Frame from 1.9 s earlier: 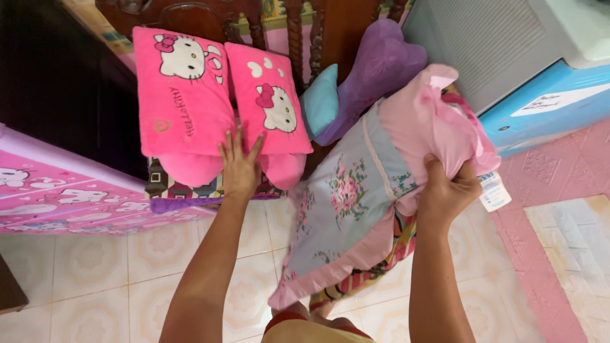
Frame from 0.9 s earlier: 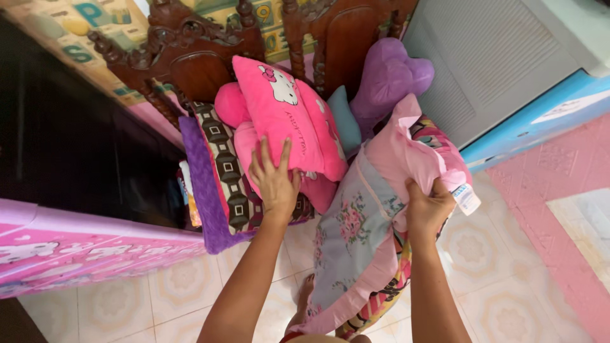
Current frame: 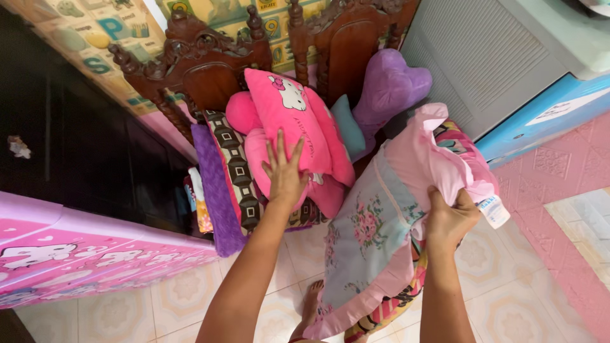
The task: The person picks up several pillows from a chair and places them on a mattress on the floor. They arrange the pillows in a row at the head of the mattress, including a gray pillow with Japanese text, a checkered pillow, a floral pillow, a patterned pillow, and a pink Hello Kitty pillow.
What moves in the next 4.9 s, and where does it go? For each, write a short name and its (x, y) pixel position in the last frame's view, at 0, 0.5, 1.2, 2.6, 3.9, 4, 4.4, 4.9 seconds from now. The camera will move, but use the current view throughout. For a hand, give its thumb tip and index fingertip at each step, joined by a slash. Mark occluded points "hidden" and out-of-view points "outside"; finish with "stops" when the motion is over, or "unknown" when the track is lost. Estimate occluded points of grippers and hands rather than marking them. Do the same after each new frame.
floral ruffled pillow bunched with a colorful cartoon pillow: (391, 221) (393, 220) (401, 220) (330, 227) (388, 211) (381, 209) (343, 221) (327, 221)
pink Hello Kitty pillow with lettering: (288, 122) (277, 116) (271, 118) (306, 104) (327, 94) (327, 94) (346, 101) (346, 108)
light pink plush heart pillow: (262, 162) (262, 162) (262, 162) (279, 134) (284, 125) (284, 125) (321, 122) (312, 144)
round hot pink plush pillow: (242, 111) (242, 111) (242, 111) (242, 111) (242, 111) (242, 111) (278, 86) (280, 98)
geometric patterned cushion: (238, 176) (238, 176) (238, 176) (238, 176) (238, 176) (238, 176) (292, 133) (273, 157)
purple fuzzy cushion: (215, 191) (215, 191) (215, 191) (215, 191) (215, 191) (215, 191) (264, 144) (230, 157)
left hand: (308, 176)/(303, 137) (283, 168)/(291, 133) (338, 218)/(333, 191) (290, 164)/(266, 147) (299, 183)/(280, 156) (283, 194)/(263, 175) (287, 179)/(281, 175) (235, 201)/(227, 202)
right hand: (433, 189)/(439, 199) (433, 186)/(439, 194) (463, 193)/(469, 214) (351, 186)/(354, 184) (400, 184)/(403, 184) (390, 179)/(394, 180) (371, 176)/(374, 173) (333, 183)/(335, 184)

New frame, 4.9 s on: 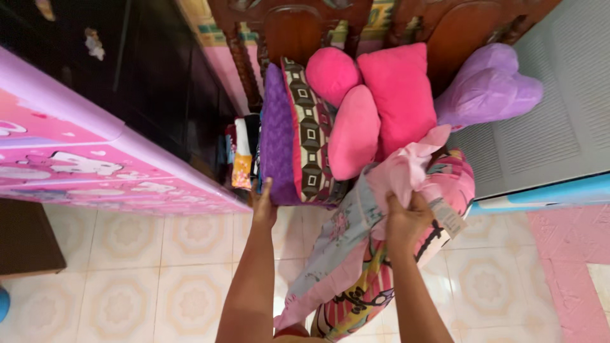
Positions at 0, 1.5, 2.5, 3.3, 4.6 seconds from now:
floral ruffled pillow bunched with a colorful cartoon pillow: (374, 233) outside outside outside outside
purple fuzzy cushion: (277, 138) (287, 330) stops
left hand: (269, 182)/(259, 179) (380, 309)/(366, 302) outside outside outside
right hand: (388, 194)/(391, 196) outside outside outside outside

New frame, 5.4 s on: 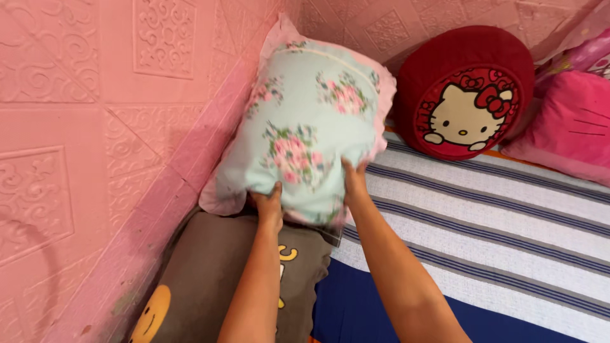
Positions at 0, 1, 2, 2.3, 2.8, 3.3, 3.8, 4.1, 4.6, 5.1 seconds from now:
left hand: (280, 183)/(256, 177) (294, 209)/(278, 188) outside unknown
right hand: (343, 161)/(353, 156) (344, 255)/(350, 244) outside unknown

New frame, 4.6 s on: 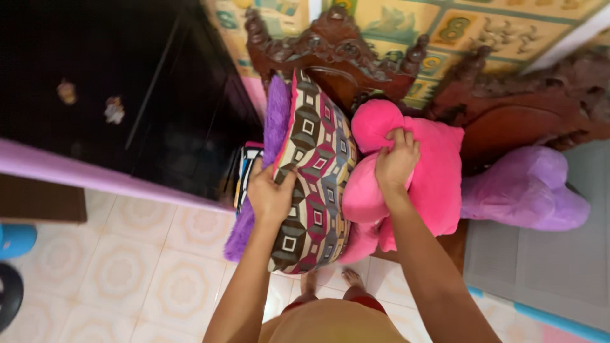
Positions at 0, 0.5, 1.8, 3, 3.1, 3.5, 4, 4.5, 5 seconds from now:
light pink plush heart pillow: (370, 191) (341, 201) hidden hidden hidden hidden hidden hidden hidden
geometric patterned cushion: (313, 176) (274, 183) outside outside outside outside outside outside outside
purple fuzzy cushion: (265, 162) (193, 184) outside outside outside outside hidden hidden hidden
left hand: (295, 169)/(286, 160) (243, 186)/(237, 180) outside outside outside outside outside outside outside
right hand: (387, 148)/(388, 137) (329, 149)/(330, 140) outside outside outside outside outside outside outside

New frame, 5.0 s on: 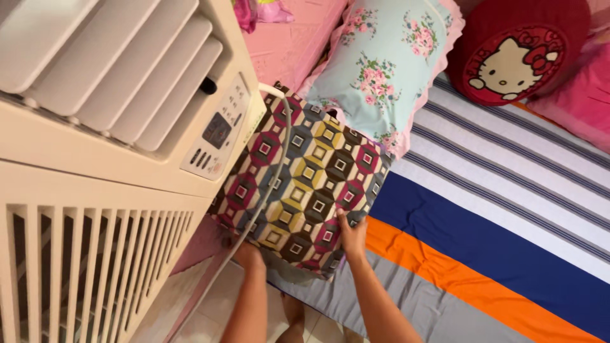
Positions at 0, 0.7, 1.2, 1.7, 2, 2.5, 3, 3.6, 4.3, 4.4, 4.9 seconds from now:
geometric patterned cushion: (303, 183) (475, 104) (411, 16) (365, 92) stops
striped gray, orange and navy bed sheet: (486, 229) (486, 229) (486, 229) (486, 229) (486, 229) (486, 229) (486, 229) outside outside outside outside
left hand: (233, 232)/(234, 230) (313, 205)/(295, 166) (305, 203)/(294, 170) (296, 204)/(282, 175) (257, 257)/(230, 251) (308, 310)/(306, 297) (324, 325)/(331, 313) (335, 335)/(337, 329) (398, 330)/(405, 317) outside/(435, 339) outside
right hand: (340, 211)/(345, 215) (488, 135)/(508, 115) (489, 36)/(535, 42) (337, 204)/(351, 189) (349, 239)/(347, 233) (376, 329)/(373, 319) outside/(405, 341) outside outside outside outside

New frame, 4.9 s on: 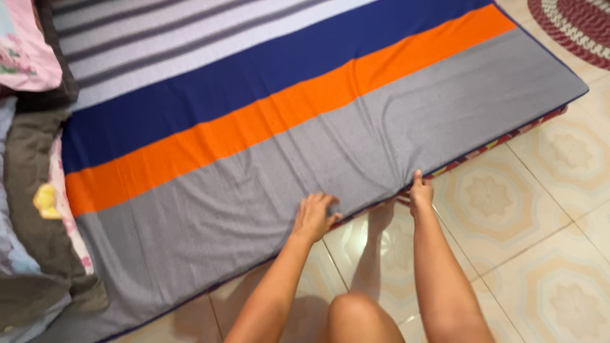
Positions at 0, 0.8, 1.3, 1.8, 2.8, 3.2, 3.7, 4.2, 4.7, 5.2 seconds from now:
striped gray, orange and navy bed sheet: (286, 119) (241, 34) (241, 34) (241, 34) hidden hidden hidden hidden hidden hidden
left hand: (337, 218)/(333, 203) (201, 287)/(150, 285) outside/(464, 257) unknown
right hand: (414, 172)/(408, 178) (358, 267)/(392, 257) outside unknown

